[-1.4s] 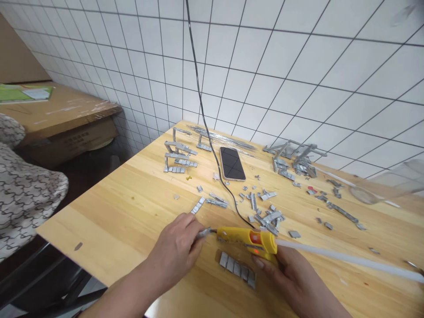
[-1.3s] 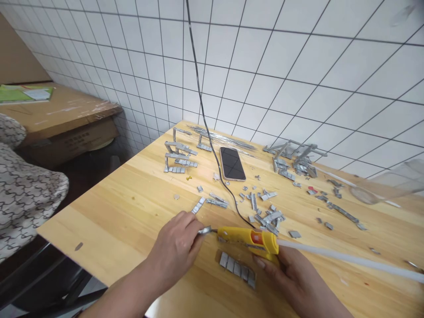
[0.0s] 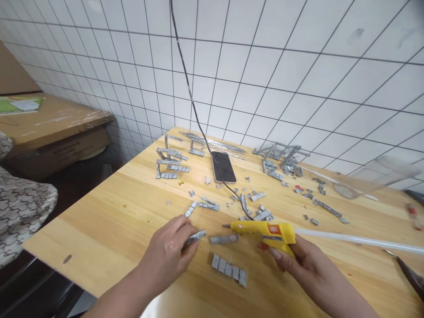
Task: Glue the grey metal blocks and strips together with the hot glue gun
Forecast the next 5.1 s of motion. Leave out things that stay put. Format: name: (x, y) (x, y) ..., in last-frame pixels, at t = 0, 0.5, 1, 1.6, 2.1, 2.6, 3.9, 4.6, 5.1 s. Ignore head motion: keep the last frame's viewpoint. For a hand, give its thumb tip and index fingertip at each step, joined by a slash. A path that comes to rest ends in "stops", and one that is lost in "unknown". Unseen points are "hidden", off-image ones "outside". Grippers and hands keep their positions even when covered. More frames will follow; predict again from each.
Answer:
yellow hot glue gun: (269, 231) (252, 244) (253, 243) (256, 245) (255, 245) (254, 244) (304, 208) (293, 212) (293, 212)
grey metal block strip: (195, 238) (194, 238) (194, 239) (194, 238) (193, 238) (194, 238) (192, 237) (195, 236) (206, 227)
grey metal block strip: (224, 239) (224, 239) (224, 239) (224, 239) (224, 239) (224, 239) (224, 239) (224, 239) (233, 227)
left hand: (194, 236)/(200, 238) (192, 237)/(198, 240) (192, 238)/(198, 241) (193, 237)/(198, 241) (192, 237)/(197, 242) (192, 238)/(197, 242) (193, 237)/(194, 239) (195, 236)/(197, 236) (207, 230)/(209, 227)
right hand: (268, 247)/(263, 249) (256, 256)/(251, 255) (257, 256)/(252, 257) (259, 259)/(258, 263) (259, 259)/(261, 268) (259, 259)/(264, 271) (295, 211)/(296, 211) (242, 239)/(233, 232) (235, 229)/(232, 230)

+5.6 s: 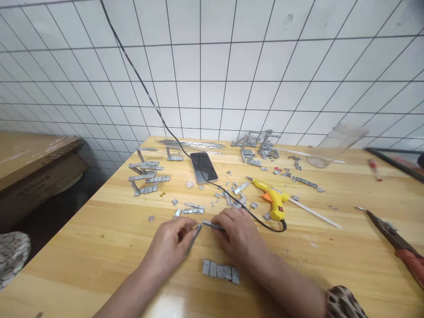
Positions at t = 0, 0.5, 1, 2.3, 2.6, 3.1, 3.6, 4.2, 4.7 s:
left hand: (196, 229)/(199, 230) (196, 230)/(202, 232) (198, 231)/(203, 233) (199, 230)/(204, 234) (200, 231)/(204, 235) (199, 232)/(204, 237) (200, 236)/(204, 240) (200, 236)/(208, 232) (201, 236)/(208, 236)
right hand: (216, 227)/(213, 228) (214, 229)/(208, 228) (213, 229)/(206, 226) (215, 230)/(204, 229) (217, 222)/(207, 222) (214, 227)/(206, 227) (214, 226)/(205, 228) stops

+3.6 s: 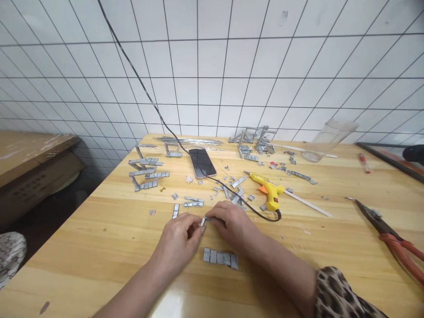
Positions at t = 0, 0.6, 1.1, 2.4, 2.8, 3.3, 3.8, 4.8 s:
grey metal block strip: (201, 225) (201, 226) (202, 226) (202, 225) (202, 225) (201, 226) (201, 227) (198, 239)
left hand: (200, 227)/(204, 231) (201, 227)/(207, 223) (201, 227)/(208, 227) (201, 228)/(204, 232) (201, 227)/(206, 228) (201, 227)/(206, 225) (201, 227)/(206, 226) (202, 224)/(202, 220)
right hand: (213, 218)/(205, 220) (210, 218)/(202, 222) (211, 219)/(202, 221) (211, 217)/(202, 219) (220, 219)/(206, 205) (238, 219)/(230, 224) (232, 219)/(224, 227) (230, 212)/(221, 215)

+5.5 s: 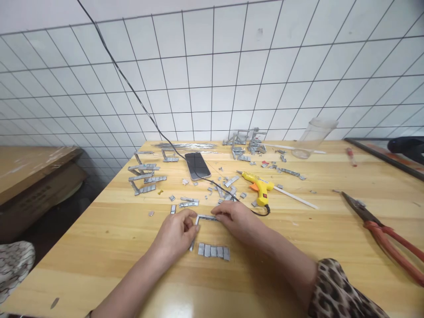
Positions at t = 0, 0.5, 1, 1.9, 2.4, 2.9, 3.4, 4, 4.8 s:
left hand: (198, 225)/(199, 220) (200, 223)/(200, 214) (195, 217)/(198, 215) (199, 212)/(201, 213) (201, 211)/(200, 210) (197, 207)/(198, 203) (198, 209)/(202, 205) (194, 214)/(203, 205) (196, 214)/(205, 206)
right hand: (219, 215)/(210, 216) (220, 216)/(210, 219) (222, 211)/(213, 215) (231, 214)/(223, 218) (236, 217)/(228, 223) (230, 221)/(224, 225) (231, 223)/(224, 217) (229, 222)/(224, 220) (229, 223)/(223, 221)

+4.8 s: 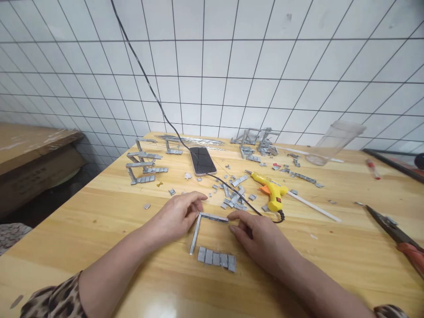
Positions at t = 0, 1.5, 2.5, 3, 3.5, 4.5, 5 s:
left hand: (198, 212)/(208, 203) (198, 187)/(179, 213) (201, 197)/(198, 195) (190, 181)/(186, 180) (185, 179)/(186, 178) (200, 201)/(206, 206) (191, 195)/(200, 193)
right hand: (235, 226)/(227, 223) (236, 223)/(228, 219) (239, 210)/(242, 217) (254, 199)/(262, 216) (263, 197)/(269, 230) (268, 196)/(278, 226) (266, 186)/(269, 198)

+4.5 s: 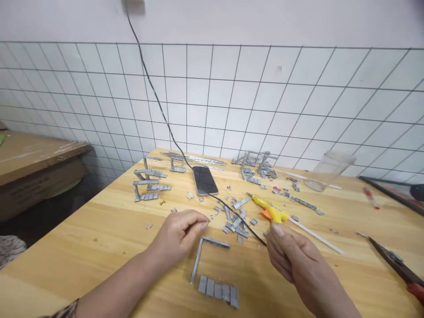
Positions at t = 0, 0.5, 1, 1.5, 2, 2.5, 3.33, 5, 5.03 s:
thin white strip: hidden hidden hidden hidden (253, 204) (235, 202) (212, 184) (199, 185) (199, 185)
left hand: (205, 223)/(211, 229) (196, 217)/(205, 215) (189, 212)/(202, 209) (193, 212)/(198, 219) (192, 212)/(200, 212) (193, 211)/(203, 208) (200, 217)/(204, 218) (195, 206)/(199, 208) (195, 206)/(199, 208)
right hand: (270, 223)/(282, 256) (268, 211)/(271, 224) (222, 184)/(222, 179) (224, 183)/(225, 179) (233, 174)/(234, 172) (223, 174)/(223, 172) (236, 181)/(238, 190) unknown

